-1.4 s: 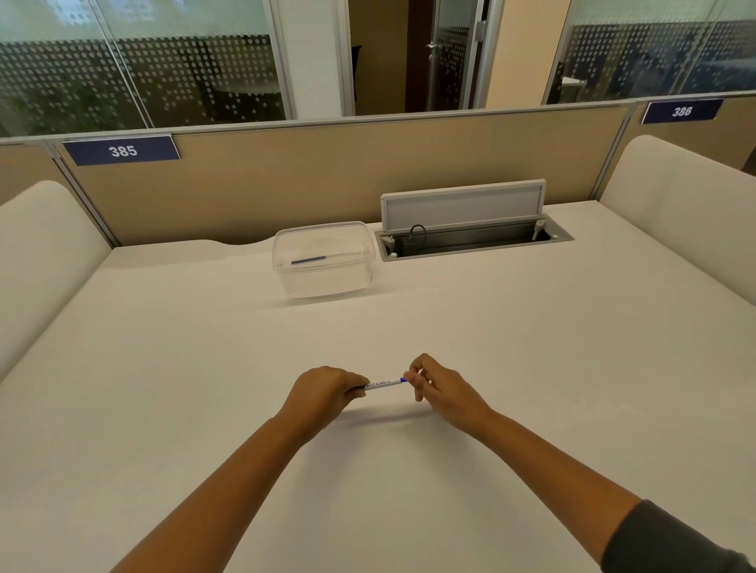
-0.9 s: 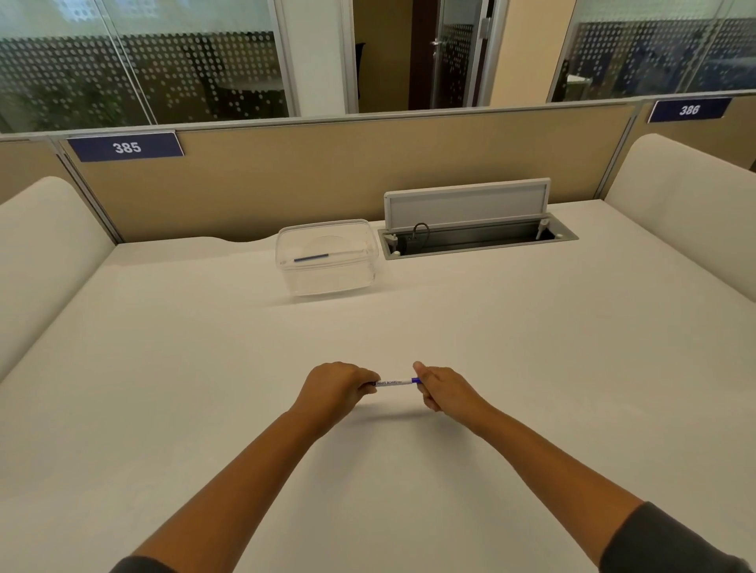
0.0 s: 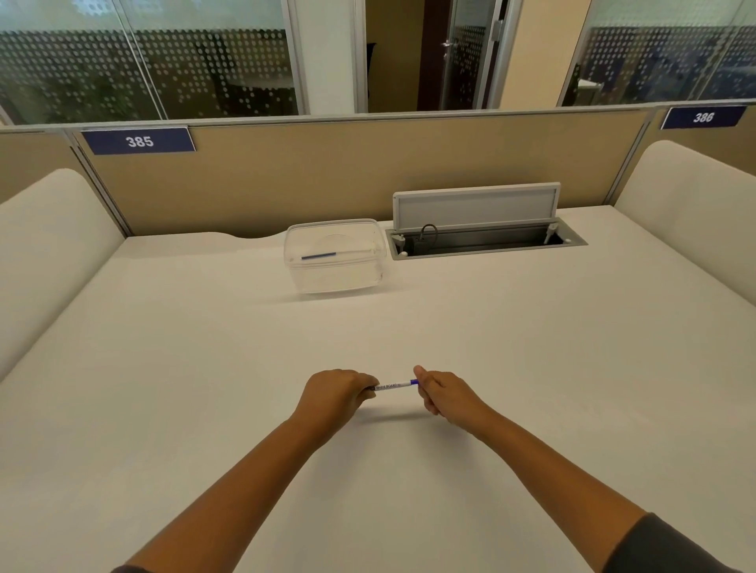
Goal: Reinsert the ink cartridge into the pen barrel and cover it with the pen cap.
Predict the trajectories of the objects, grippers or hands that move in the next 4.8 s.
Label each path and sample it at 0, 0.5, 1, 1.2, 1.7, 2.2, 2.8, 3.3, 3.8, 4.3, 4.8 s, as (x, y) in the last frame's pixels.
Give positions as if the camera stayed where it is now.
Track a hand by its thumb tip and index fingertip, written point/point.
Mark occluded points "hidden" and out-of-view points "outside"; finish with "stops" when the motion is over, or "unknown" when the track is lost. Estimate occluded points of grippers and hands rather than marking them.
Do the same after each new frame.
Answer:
left hand: (374, 382)/(377, 380) (375, 381)/(377, 381) (376, 381)/(378, 382) (376, 385)/(379, 383) (382, 378)/(383, 378) (378, 382)/(380, 380) (375, 391)/(379, 390) (371, 385)/(374, 385) (370, 392)/(373, 391) (368, 404)/(367, 405) (375, 412)/(386, 403)
right hand: (414, 367)/(424, 397) (416, 372)/(420, 390) (420, 371)/(425, 389) (415, 371)/(435, 398) (421, 363)/(442, 393) (416, 368)/(424, 402) (422, 386)/(428, 401) (417, 382)/(424, 393) (411, 388)/(417, 403) (422, 377)/(432, 404) (397, 407)/(399, 403)

